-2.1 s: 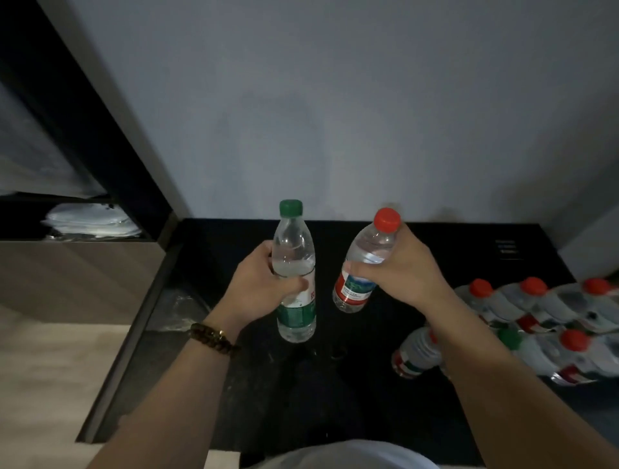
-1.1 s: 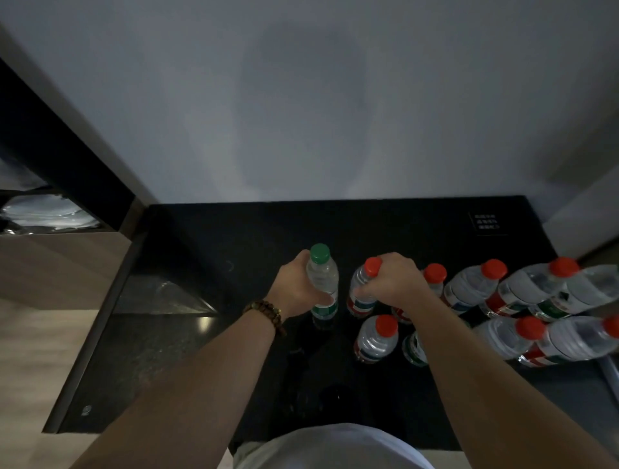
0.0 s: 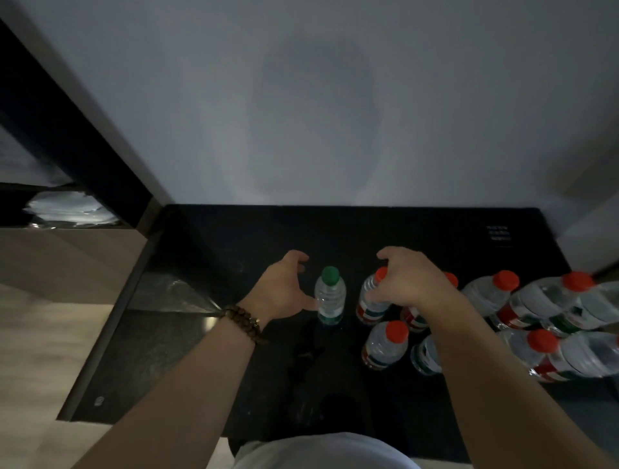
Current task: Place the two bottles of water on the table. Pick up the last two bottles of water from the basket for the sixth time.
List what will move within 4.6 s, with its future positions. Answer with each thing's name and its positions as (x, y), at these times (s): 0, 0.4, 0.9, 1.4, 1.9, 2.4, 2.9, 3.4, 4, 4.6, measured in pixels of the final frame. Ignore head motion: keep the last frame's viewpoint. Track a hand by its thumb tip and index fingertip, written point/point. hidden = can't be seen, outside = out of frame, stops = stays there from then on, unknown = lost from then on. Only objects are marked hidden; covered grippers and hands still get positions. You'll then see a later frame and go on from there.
left hand: (319, 308)/(306, 256) (197, 324)/(182, 274) outside outside outside outside outside outside outside outside
right hand: (367, 297)/(380, 251) (248, 307)/(258, 251) outside outside outside outside outside outside outside outside

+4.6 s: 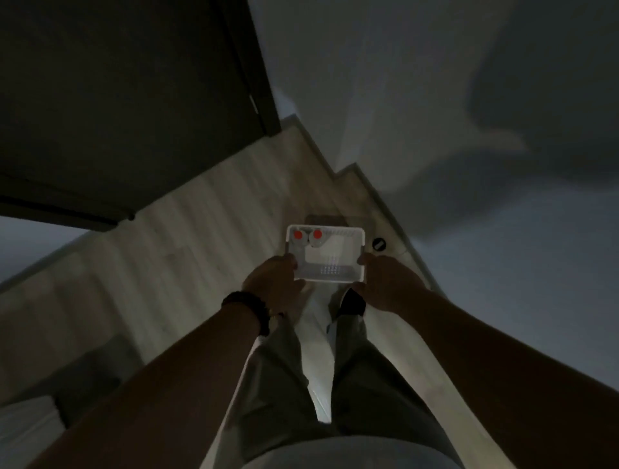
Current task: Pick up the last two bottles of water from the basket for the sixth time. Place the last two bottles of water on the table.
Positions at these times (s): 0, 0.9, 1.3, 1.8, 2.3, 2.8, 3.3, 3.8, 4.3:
red-capped water bottle: (299, 240) (302, 237) (307, 242) (316, 254) (317, 255) (316, 254) (321, 195) outside hidden
red-capped water bottle: (316, 239) (315, 238) (326, 245) (335, 255) (336, 258) (343, 255) (381, 187) outside hidden
left hand: (303, 279)/(295, 265) (303, 241)/(301, 225) (308, 247)/(310, 232) (318, 253)/(318, 244) (319, 263)/(319, 247) (319, 261)/(316, 247) (330, 218)/(325, 180) (372, 11)/outside unknown
right hand: (353, 284)/(358, 266) (317, 240)/(315, 227) (326, 246)/(328, 235) (334, 258)/(337, 247) (331, 266)/(334, 248) (333, 263)/(340, 247) (361, 209)/(381, 169) outside unknown

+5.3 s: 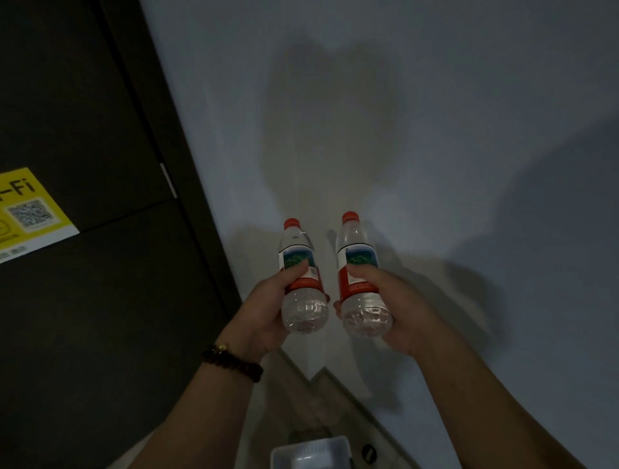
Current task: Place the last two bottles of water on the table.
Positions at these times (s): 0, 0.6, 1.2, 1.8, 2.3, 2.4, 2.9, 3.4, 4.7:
red-capped water bottle: (301, 276) (285, 292) outside hidden hidden hidden hidden hidden hidden
red-capped water bottle: (360, 275) (354, 322) outside hidden hidden hidden hidden hidden hidden
left hand: (309, 268)/(314, 270) (284, 283)/(304, 298) outside unknown
right hand: (346, 272)/(347, 272) (344, 309)/(349, 315) outside unknown

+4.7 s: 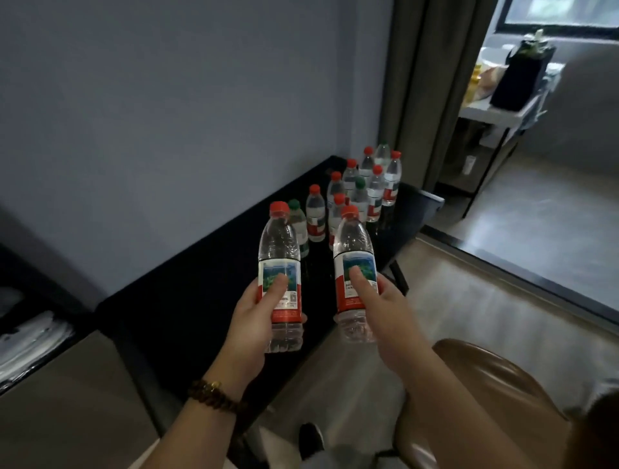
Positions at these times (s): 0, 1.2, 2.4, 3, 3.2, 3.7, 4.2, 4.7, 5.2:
red-capped water bottle: (280, 278) (219, 217) (281, 287) (289, 291) stops
red-capped water bottle: (355, 275) (252, 190) (301, 259) (301, 267) stops
left hand: (285, 275)/(291, 277) (221, 228)/(217, 233) (292, 292)/(275, 283) (300, 296)/(280, 286) (306, 304)/(282, 293) (310, 305)/(279, 300) (311, 308)/(282, 301) (311, 307)/(279, 305) (309, 303)/(279, 304)
right hand: (352, 268)/(346, 274) (254, 197)/(246, 205) (308, 281)/(293, 261) (309, 290)/(290, 270) (311, 292)/(290, 270) (312, 301)/(301, 269) (316, 300)/(304, 267) (317, 302)/(306, 273) (316, 301)/(306, 275)

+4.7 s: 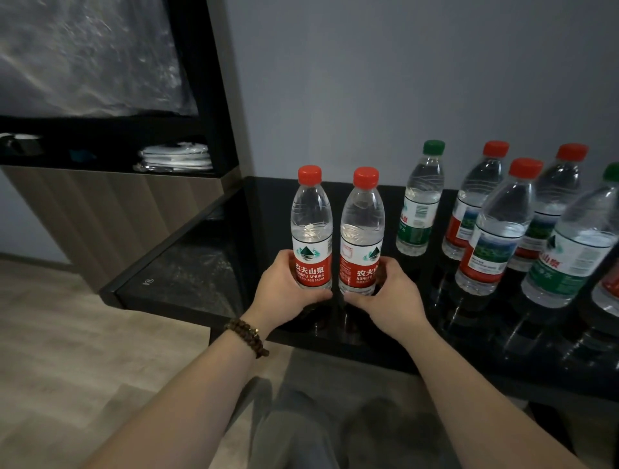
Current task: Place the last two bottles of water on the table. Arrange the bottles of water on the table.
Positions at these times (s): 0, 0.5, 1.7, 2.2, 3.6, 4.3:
red-capped water bottle: (311, 230) (311, 227) (284, 185) (279, 162) (275, 147) (276, 146)
red-capped water bottle: (362, 233) (358, 231) (315, 187) (303, 163) (294, 147) (295, 147)
left hand: (331, 293)/(302, 252) (332, 285)/(303, 250) (299, 233)/(284, 213) (294, 200)/(281, 189) (287, 177)/(272, 170) (279, 181)/(263, 171)
right hand: (344, 298)/(374, 258) (343, 294)/(371, 259) (302, 235)/(330, 217) (291, 203)/(317, 188) (288, 180)/(305, 172) (289, 176)/(306, 175)

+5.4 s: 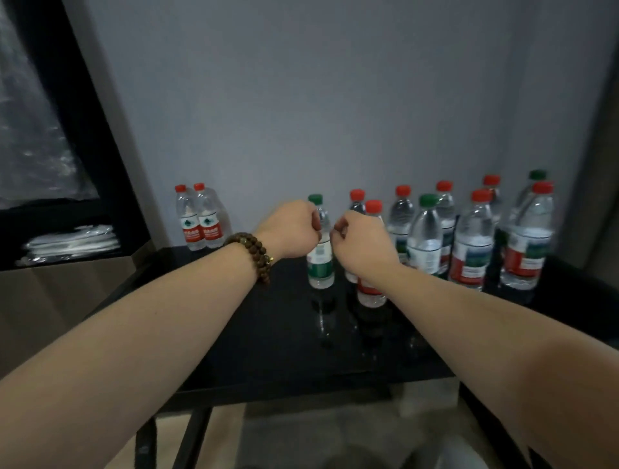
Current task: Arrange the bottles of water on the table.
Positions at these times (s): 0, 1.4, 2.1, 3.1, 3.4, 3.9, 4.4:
red-capped water bottle: (355, 220) (355, 248) (255, 281) (220, 286) (225, 281) (227, 280) (229, 276)
red-capped water bottle: (371, 271) (382, 258) (301, 278) (272, 275) (274, 273) (268, 278) (274, 273)
left hand: (313, 234)/(318, 232) (361, 214)/(355, 201) (261, 227)/(257, 217) (225, 233)/(206, 229) (219, 244)/(228, 234) (230, 254)/(223, 230) (246, 329)/(233, 303)
right hand: (334, 231)/(336, 232) (371, 210)/(391, 201) (274, 231)/(289, 215) (243, 230)/(269, 231) (256, 231)/(250, 227) (248, 242)/(243, 234) (259, 332)/(282, 291)

